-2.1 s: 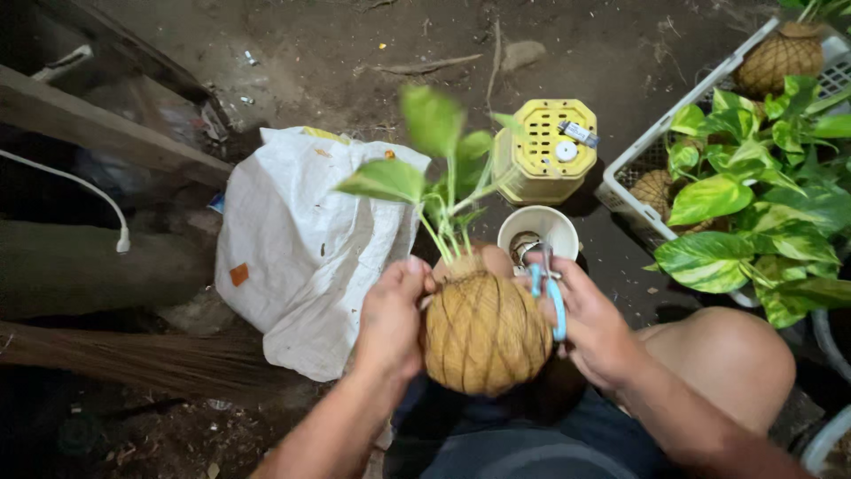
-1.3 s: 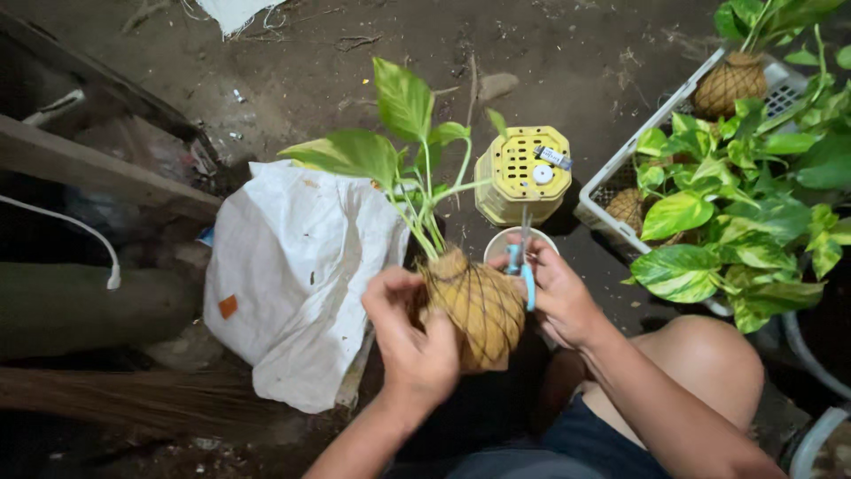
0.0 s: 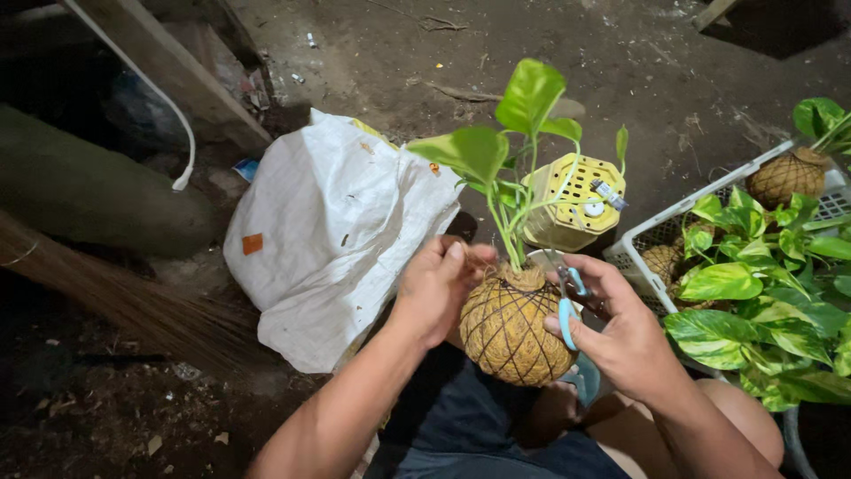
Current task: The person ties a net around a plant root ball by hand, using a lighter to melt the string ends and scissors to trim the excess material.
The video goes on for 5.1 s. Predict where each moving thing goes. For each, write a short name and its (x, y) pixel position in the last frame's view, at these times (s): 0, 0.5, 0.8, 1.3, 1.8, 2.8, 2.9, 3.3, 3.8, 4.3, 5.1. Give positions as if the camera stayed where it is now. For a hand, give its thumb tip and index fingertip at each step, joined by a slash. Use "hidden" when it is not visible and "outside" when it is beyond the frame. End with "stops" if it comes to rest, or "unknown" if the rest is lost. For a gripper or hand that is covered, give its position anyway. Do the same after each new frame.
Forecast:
pothos with net-wrapped coir root ball: (516, 323) (523, 328) (515, 329) (519, 327) (523, 332) (518, 333) (515, 331) (508, 342) (489, 421) (562, 416) (511, 289)
scissors with light blue handles: (566, 295) (560, 293) (556, 296) (546, 288) (561, 316) (545, 314) (564, 322) (563, 354) (543, 418) (641, 433) (586, 337)
left hand: (460, 242)/(469, 245) (498, 279)/(485, 239) (488, 293)/(486, 287) (485, 260)/(485, 265) (484, 261)/(482, 266) (475, 264)/(475, 274) (465, 263)/(469, 274) (450, 279)/(457, 290) (416, 329)/(426, 349) (419, 281)/(391, 244) (437, 256)/(499, 256)
right hand: (551, 321)/(564, 262) (545, 319)/(556, 264) (539, 324)/(552, 265) (545, 315)/(561, 259) (582, 348)/(561, 277) (567, 341)/(557, 295) (574, 348)/(571, 285) (541, 367)/(564, 305) (546, 428)/(489, 368) (651, 447)/(568, 377) (565, 345)/(578, 281)

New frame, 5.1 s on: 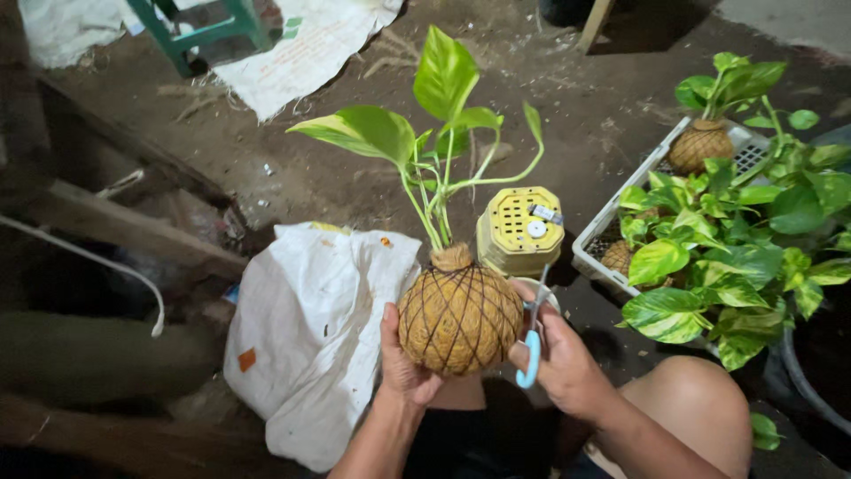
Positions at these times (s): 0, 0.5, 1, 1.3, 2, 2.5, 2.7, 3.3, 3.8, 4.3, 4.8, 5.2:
pothos with net-wrapped coir root ball: (459, 314) (485, 253) (448, 220) (453, 219) (454, 221) (455, 225) (453, 223) (453, 242) (459, 245) (454, 233) (469, 258) (462, 246)
scissors with light blue handles: (533, 335) (566, 259) (554, 257) (538, 249) (537, 258) (535, 258) (538, 256) (540, 270) (545, 276) (550, 279) (524, 269) (536, 254)
left hand: (385, 306)/(446, 289) (435, 277)/(434, 222) (437, 236)/(408, 198) (454, 242)/(410, 192) (476, 270)/(404, 193) (488, 279)/(417, 214) (488, 272)/(417, 220) (464, 277)/(438, 270) (456, 277)/(444, 277) (476, 279)/(420, 235) (409, 242)/(464, 246) (404, 230)/(456, 229)
right hand: (513, 348)/(515, 288) (556, 261)/(533, 229) (547, 283)/(548, 241) (531, 273)/(539, 234) (529, 279)/(536, 237) (530, 280)/(534, 241) (537, 277)/(535, 243) (533, 292)/(538, 249) (541, 295)/(540, 259) (538, 298)/(541, 254) (503, 276)/(532, 228) (526, 271)/(540, 228)

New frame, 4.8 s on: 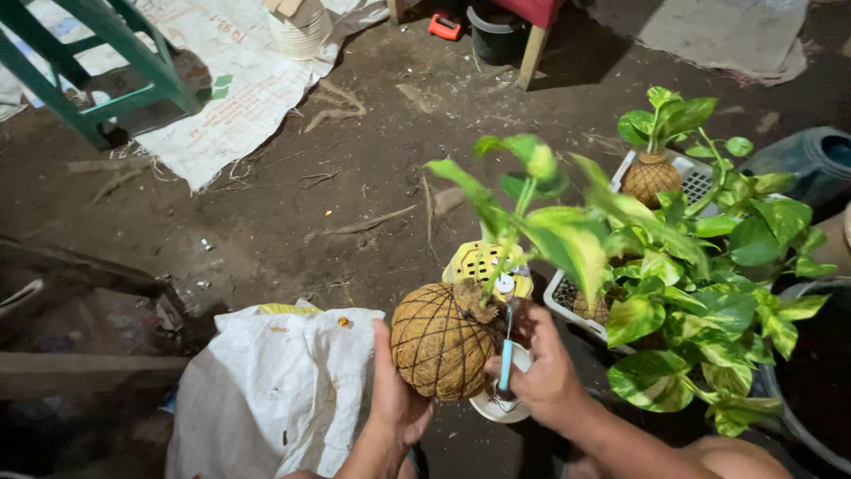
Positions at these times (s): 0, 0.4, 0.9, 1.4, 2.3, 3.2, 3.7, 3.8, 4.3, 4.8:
pothos with net-wrapped coir root ball: (445, 337) (437, 327) (433, 334) (432, 328) (418, 323) (424, 329) stops
scissors with light blue handles: (507, 350) (518, 332) (519, 343) (520, 339) (521, 342) (517, 339) stops
left hand: (377, 329)/(439, 320) (370, 320)/(429, 305) (367, 316)/(427, 305) (382, 331)/(417, 306) (453, 370)/(359, 315) (465, 379)/(370, 335) (464, 379)/(370, 336) (466, 381)/(373, 338) (468, 380)/(378, 340) (469, 378)/(382, 342)
right hand: (486, 361)/(510, 301) (510, 354)/(518, 301) (526, 361)/(510, 323) (525, 365)/(519, 312) (518, 368)/(516, 318) (522, 366)/(511, 323) (514, 373)/(508, 326) (517, 370)/(508, 325) (519, 374)/(510, 328) (523, 356)/(509, 321)

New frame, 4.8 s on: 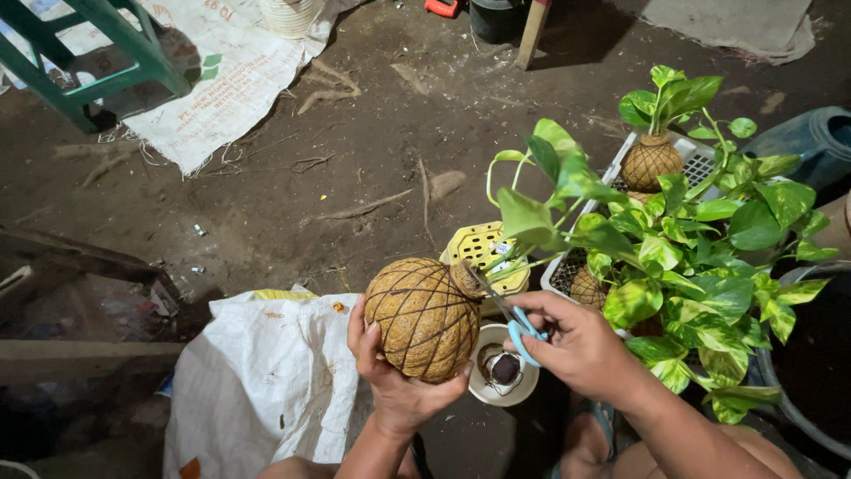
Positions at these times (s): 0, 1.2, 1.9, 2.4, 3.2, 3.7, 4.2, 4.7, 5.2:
pothos with net-wrapped coir root ball: (424, 317) (435, 318) (433, 320) (431, 322) (432, 323) (414, 311) (375, 280) (407, 276) (440, 288)
scissors with light blue handles: (513, 319) (526, 324) (525, 319) (523, 331) (520, 326) (536, 320) (513, 264) (518, 257) hidden
left hand: (465, 363)/(376, 328) (471, 359)/(426, 357) (475, 363)/(427, 359) (470, 361)/(420, 357) (471, 362)/(421, 358) (456, 348)/(378, 325) (337, 301)/(361, 273) (344, 294)/(398, 258) (369, 304)/(429, 265)
right hand: (520, 340)/(506, 305) (525, 349)/(518, 302) (522, 346)/(517, 298) (520, 351)/(513, 295) (519, 349)/(513, 306) (534, 346)/(524, 300) (520, 277)/(523, 258) (524, 259)/(529, 263) (492, 220)/(470, 235)

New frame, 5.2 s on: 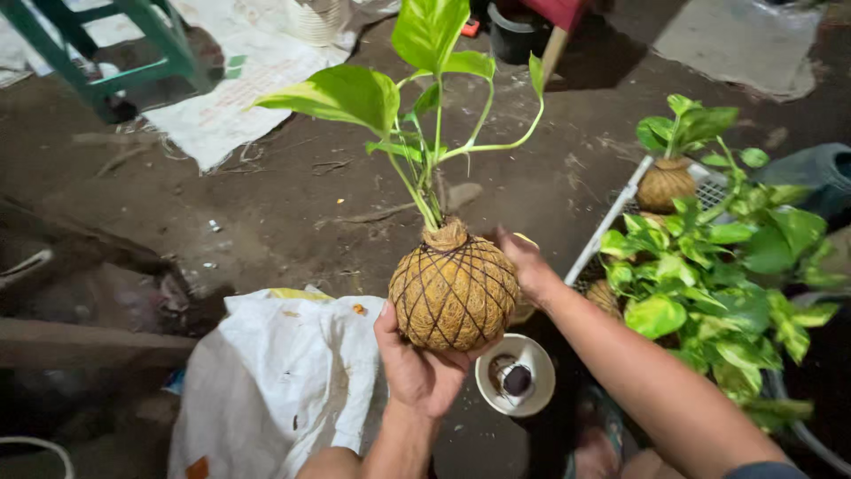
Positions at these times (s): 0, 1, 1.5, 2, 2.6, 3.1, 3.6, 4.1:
pothos with net-wrapped coir root ball: (453, 289) (508, 333) (530, 335) (518, 329) (524, 340) (544, 336) (516, 362) (506, 327)
left hand: (384, 301)/(442, 267) (504, 327)/(480, 287) (532, 350)/(497, 281) (507, 323)/(483, 282) (560, 381)/(513, 291) (559, 400)/(496, 294) (513, 397)/(470, 292) (501, 324)/(471, 280)
right hand: (499, 228)/(475, 242) (549, 294)/(520, 275) (552, 284)/(530, 289) (542, 325)/(544, 276) (546, 301)/(525, 288) (572, 265)/(520, 279) (576, 300)/(515, 295) (565, 266)/(505, 284)

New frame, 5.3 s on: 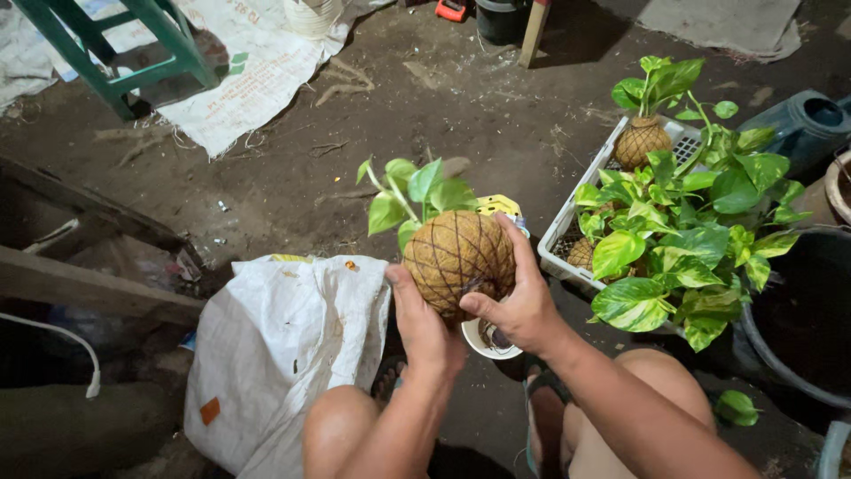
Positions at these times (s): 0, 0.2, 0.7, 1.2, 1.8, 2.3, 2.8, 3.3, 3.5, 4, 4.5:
pothos with net-wrapped coir root ball: (459, 261) (455, 260) (475, 269) (480, 282) (476, 277) (479, 285) (479, 278) (493, 295) (494, 292) (508, 303) (528, 312)
left hand: (386, 270)/(423, 242) (390, 277)/(425, 241) (420, 276)/(418, 240) (440, 304)/(435, 234) (399, 269)/(444, 233) (403, 266)/(457, 243) (417, 270)/(459, 251) (420, 261)/(477, 248) (433, 271)/(482, 257) (431, 264)/(464, 258) (498, 317)/(492, 265)
right hand: (462, 303)/(501, 215) (463, 310)/(499, 217) (506, 288)/(513, 224) (546, 279)/(504, 233) (488, 308)/(516, 228) (536, 246)/(505, 228) (563, 241)/(512, 228) (557, 220)/(490, 236) (561, 218)/(495, 237) (555, 237)/(514, 251) (561, 250)/(532, 256)

